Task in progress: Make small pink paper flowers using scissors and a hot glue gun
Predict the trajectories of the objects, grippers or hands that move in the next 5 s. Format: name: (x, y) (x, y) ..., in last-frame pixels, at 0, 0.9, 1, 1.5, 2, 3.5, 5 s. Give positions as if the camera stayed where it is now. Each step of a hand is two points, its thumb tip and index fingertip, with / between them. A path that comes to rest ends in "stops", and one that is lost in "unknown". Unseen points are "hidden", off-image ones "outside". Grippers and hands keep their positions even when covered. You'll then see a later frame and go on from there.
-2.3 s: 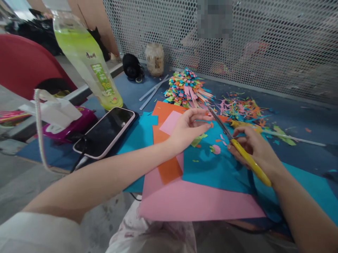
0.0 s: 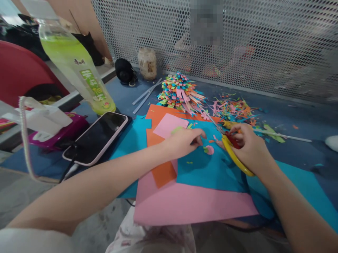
left hand: (196, 145)/(205, 142) (190, 146)/(199, 144) (191, 144)/(199, 144) (190, 143)/(202, 138) (189, 141)/(204, 134) (189, 137)/(196, 131) (191, 143)/(197, 140)
right hand: (213, 141)/(231, 135) (213, 142)/(231, 135) (214, 142)/(230, 136) (214, 142)/(229, 135) (215, 142)/(228, 135) (216, 143)/(227, 136) (211, 146)/(222, 139)

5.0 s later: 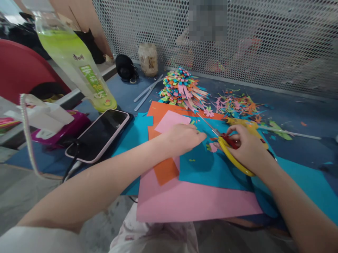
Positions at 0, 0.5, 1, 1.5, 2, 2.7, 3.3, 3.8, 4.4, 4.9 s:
small orange paper piece: hidden hidden hidden hidden hidden hidden hidden hidden (211, 129) (207, 117)
left hand: (193, 140)/(199, 138) (192, 137)/(200, 136) (193, 136)/(201, 133) (191, 140)/(201, 137) (196, 138)/(204, 137) (196, 138)/(199, 141) (198, 139)/(203, 140) (195, 139)/(208, 136) (200, 134)/(208, 131) (207, 119)/(202, 111)

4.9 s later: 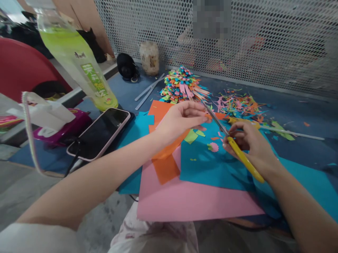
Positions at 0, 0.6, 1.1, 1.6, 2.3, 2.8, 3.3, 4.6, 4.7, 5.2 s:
left hand: (209, 119)/(204, 110) (209, 114)/(201, 108) (208, 115)/(202, 109) (209, 114)/(201, 108) (210, 113)/(201, 109) (208, 112)/(201, 106) stops

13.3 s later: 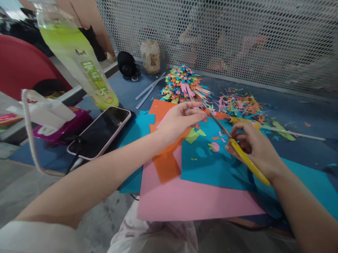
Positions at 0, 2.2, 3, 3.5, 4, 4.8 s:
scissors with yellow and red handles: (234, 143) (227, 144) (227, 142) (226, 142) (226, 142) (229, 140)
small orange paper piece: (208, 113) (209, 145) (209, 147) (209, 148) (209, 147) (208, 142)
left hand: (208, 113)/(202, 106) (203, 147)/(210, 146) (203, 149)/(207, 151) (203, 148)/(207, 150) (204, 148)/(207, 150) (203, 142)/(207, 143)

